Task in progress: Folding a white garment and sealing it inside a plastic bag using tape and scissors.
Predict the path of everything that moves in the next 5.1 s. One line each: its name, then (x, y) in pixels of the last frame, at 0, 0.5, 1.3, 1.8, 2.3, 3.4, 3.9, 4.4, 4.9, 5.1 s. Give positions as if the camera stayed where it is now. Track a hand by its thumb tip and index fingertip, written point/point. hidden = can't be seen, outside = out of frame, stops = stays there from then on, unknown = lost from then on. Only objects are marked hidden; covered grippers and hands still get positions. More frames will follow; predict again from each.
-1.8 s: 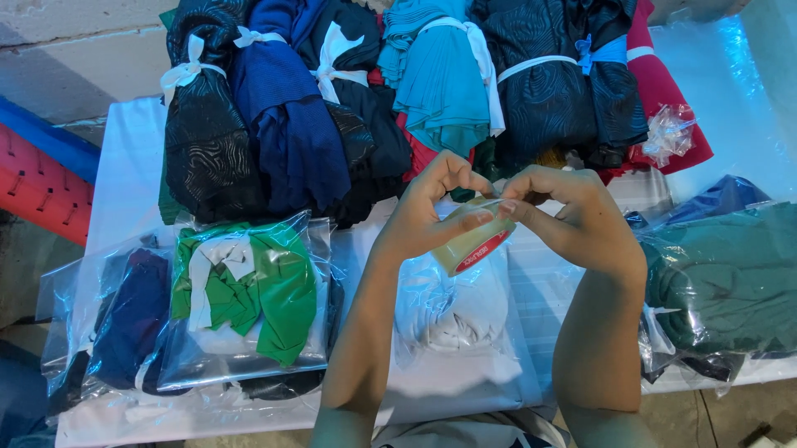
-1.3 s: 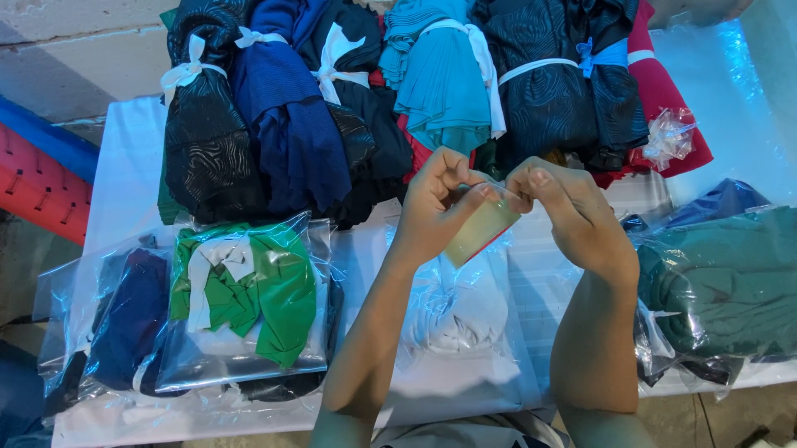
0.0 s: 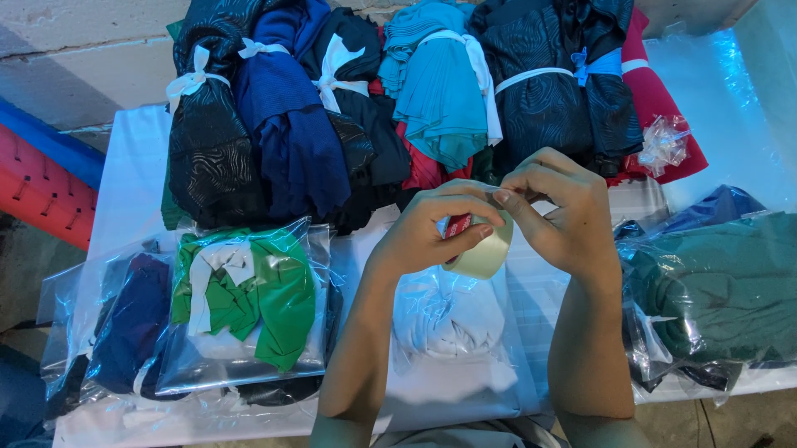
roll of clear tape: (478, 244) (473, 248) (482, 235) (489, 230) (477, 244) (479, 253) (476, 266) (475, 273) (472, 255) (476, 260)
left hand: (492, 226)/(501, 221) (486, 244)/(500, 226) (492, 237)/(496, 223) (503, 238)/(488, 224) (494, 246)/(478, 231) (485, 257)/(490, 238) (484, 264)/(484, 253) (480, 270)/(479, 258) (487, 254)/(489, 237) (487, 236)/(485, 211)
right hand: (498, 187)/(493, 185) (507, 182)/(494, 194) (501, 189)/(488, 201) (515, 178)/(503, 192) (506, 179)/(494, 192) (499, 192)/(488, 207) (495, 196)/(481, 209) (494, 196)/(477, 208) (509, 188)/(496, 203) (513, 184)/(501, 197)

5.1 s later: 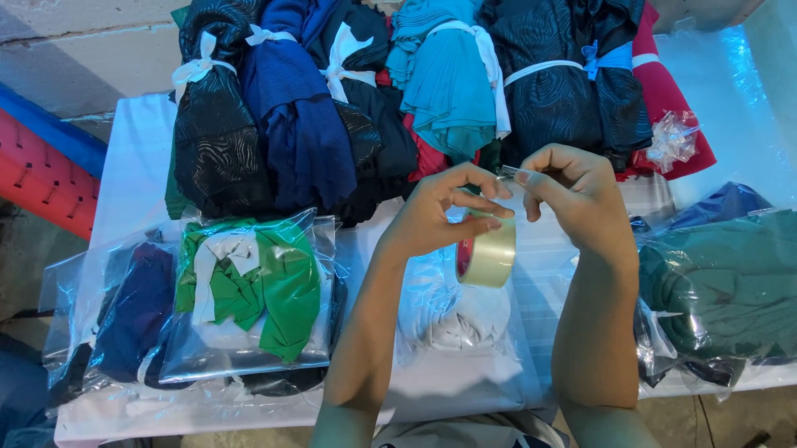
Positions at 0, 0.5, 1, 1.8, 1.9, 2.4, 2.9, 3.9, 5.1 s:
roll of clear tape: (486, 250) (498, 209) (482, 216) (479, 238) (469, 238) (462, 220) (457, 218) (463, 229) (448, 214)
black thread snips: hidden hidden hidden hidden (563, 191) (578, 187) (571, 163) (536, 164) (537, 168)
left hand: (498, 226)/(497, 200) (492, 190)/(489, 161) (513, 220)/(514, 212) (508, 218)/(511, 207) (506, 214)/(509, 204) (484, 186)/(488, 180) (481, 189)/(484, 182) (494, 194)/(501, 189) (475, 177)/(479, 169)
right hand: (525, 174)/(512, 187) (526, 174)/(513, 181) (514, 181)/(500, 186) (559, 181)/(535, 179) (567, 179)/(560, 186) (581, 207)/(591, 184) (555, 172)/(556, 159) (503, 167)/(505, 182) (537, 147)/(513, 178)

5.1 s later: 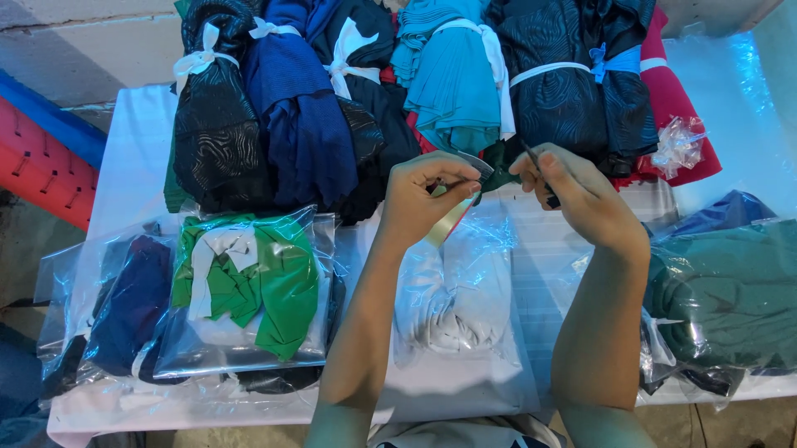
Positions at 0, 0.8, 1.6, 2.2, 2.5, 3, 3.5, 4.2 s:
black thread snips: (540, 174) (514, 186) (514, 187) (514, 187) (514, 186) (517, 185) (512, 185) (511, 183)
left hand: (476, 181)/(481, 173) (480, 185)/(487, 175) (481, 188)/(488, 176) (482, 188)/(489, 176) (482, 190)/(489, 177) (479, 186)/(485, 173) (484, 193)/(491, 181) (486, 197)/(492, 182)
right hand: (541, 153)/(515, 183) (511, 179)/(488, 176) (509, 178)/(486, 175) (508, 179)/(486, 177) (509, 178)/(486, 177) (513, 179)/(492, 172) (505, 176)/(484, 168) (500, 177)/(482, 167)

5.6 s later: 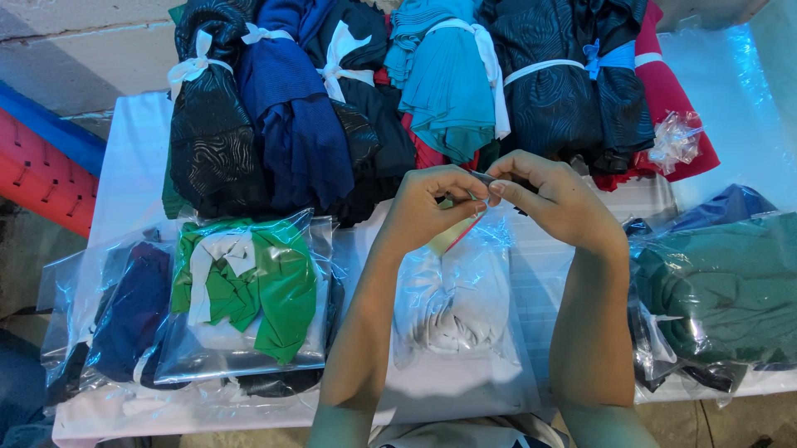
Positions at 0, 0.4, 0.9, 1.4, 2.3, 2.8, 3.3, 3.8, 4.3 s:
roll of clear tape: (456, 229) (456, 228) (452, 227) (456, 210) (453, 198) stops
black thread snips: (508, 184) (508, 184) (509, 176) (504, 190) (514, 176) (494, 192) (498, 180) stops
left hand: (484, 204)/(491, 191) (483, 203)/(489, 188) (482, 202)/(487, 189) (473, 182)/(476, 156) (461, 174)/(467, 146) (463, 175)/(467, 141) (459, 172)/(466, 139) (472, 180)/(466, 136) (471, 178)/(463, 137)
right hand: (495, 184)/(477, 176) (494, 181)/(476, 175) (495, 171)/(478, 174) (514, 173)/(486, 194) (495, 185)/(483, 174) (473, 203)/(455, 180) (487, 183)/(474, 174) (484, 194)/(462, 158) (490, 185)/(497, 103)

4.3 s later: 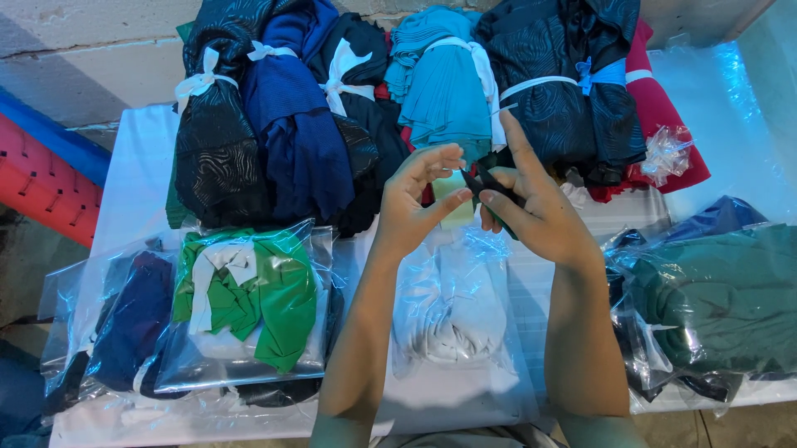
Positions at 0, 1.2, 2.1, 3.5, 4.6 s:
roll of clear tape: (453, 203) (442, 216) (443, 215) (437, 207) (438, 210)
black thread snips: (491, 194) (473, 194) (470, 193) (508, 181) (474, 189)
left hand: (468, 189)/(460, 149) (452, 174)/(458, 166) (453, 173)/(458, 167) (436, 171)/(454, 159) (436, 168)/(458, 156)
right hand: (487, 195)/(493, 117) (599, 133)/(628, 112) (561, 160)/(558, 153) (503, 188)/(496, 164) (468, 192)/(459, 173)

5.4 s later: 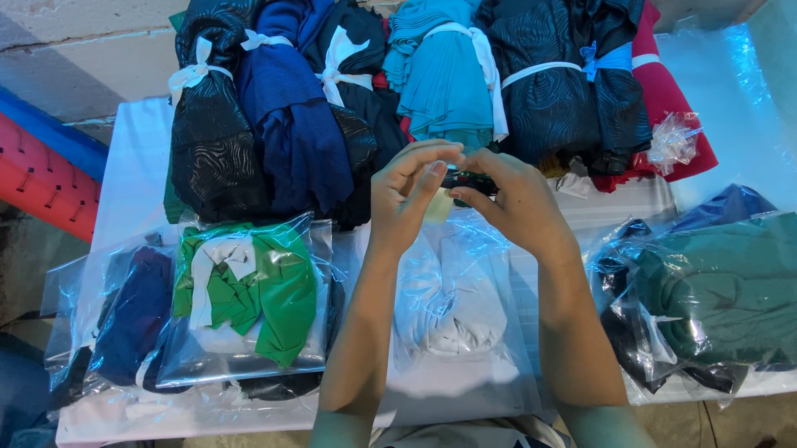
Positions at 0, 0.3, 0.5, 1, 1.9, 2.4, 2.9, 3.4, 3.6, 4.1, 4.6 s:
roll of clear tape: (436, 203) (432, 200) (431, 200) (446, 236) (466, 209) (552, 216) (547, 232) stops
black thread snips: (470, 182) (461, 181) (461, 181) (493, 168) (482, 202) (558, 195) (565, 222) stops
cut strip of clear tape: hidden hidden hidden (430, 163) (410, 154) (422, 161) (439, 173) (467, 180) (479, 186) (459, 212) (452, 227)
left hand: (436, 162)/(459, 148) (411, 162)/(457, 153) (407, 162)/(456, 154) (414, 154)/(431, 128) (406, 147)/(407, 119) (413, 147)/(416, 126) (429, 148)/(445, 131) (464, 173)/(482, 166) (465, 176)/(483, 174) (455, 200)/(466, 200) (444, 209)/(455, 214)
right hand: (456, 188)/(453, 168) (456, 187)/(457, 172) (454, 184)/(457, 171) (490, 173)/(491, 153) (480, 219)/(474, 207) (547, 221)/(560, 190) (530, 183)/(543, 154) (470, 174)/(462, 163) (490, 181)/(478, 172) (462, 202)/(455, 190) (461, 211)/(456, 210)

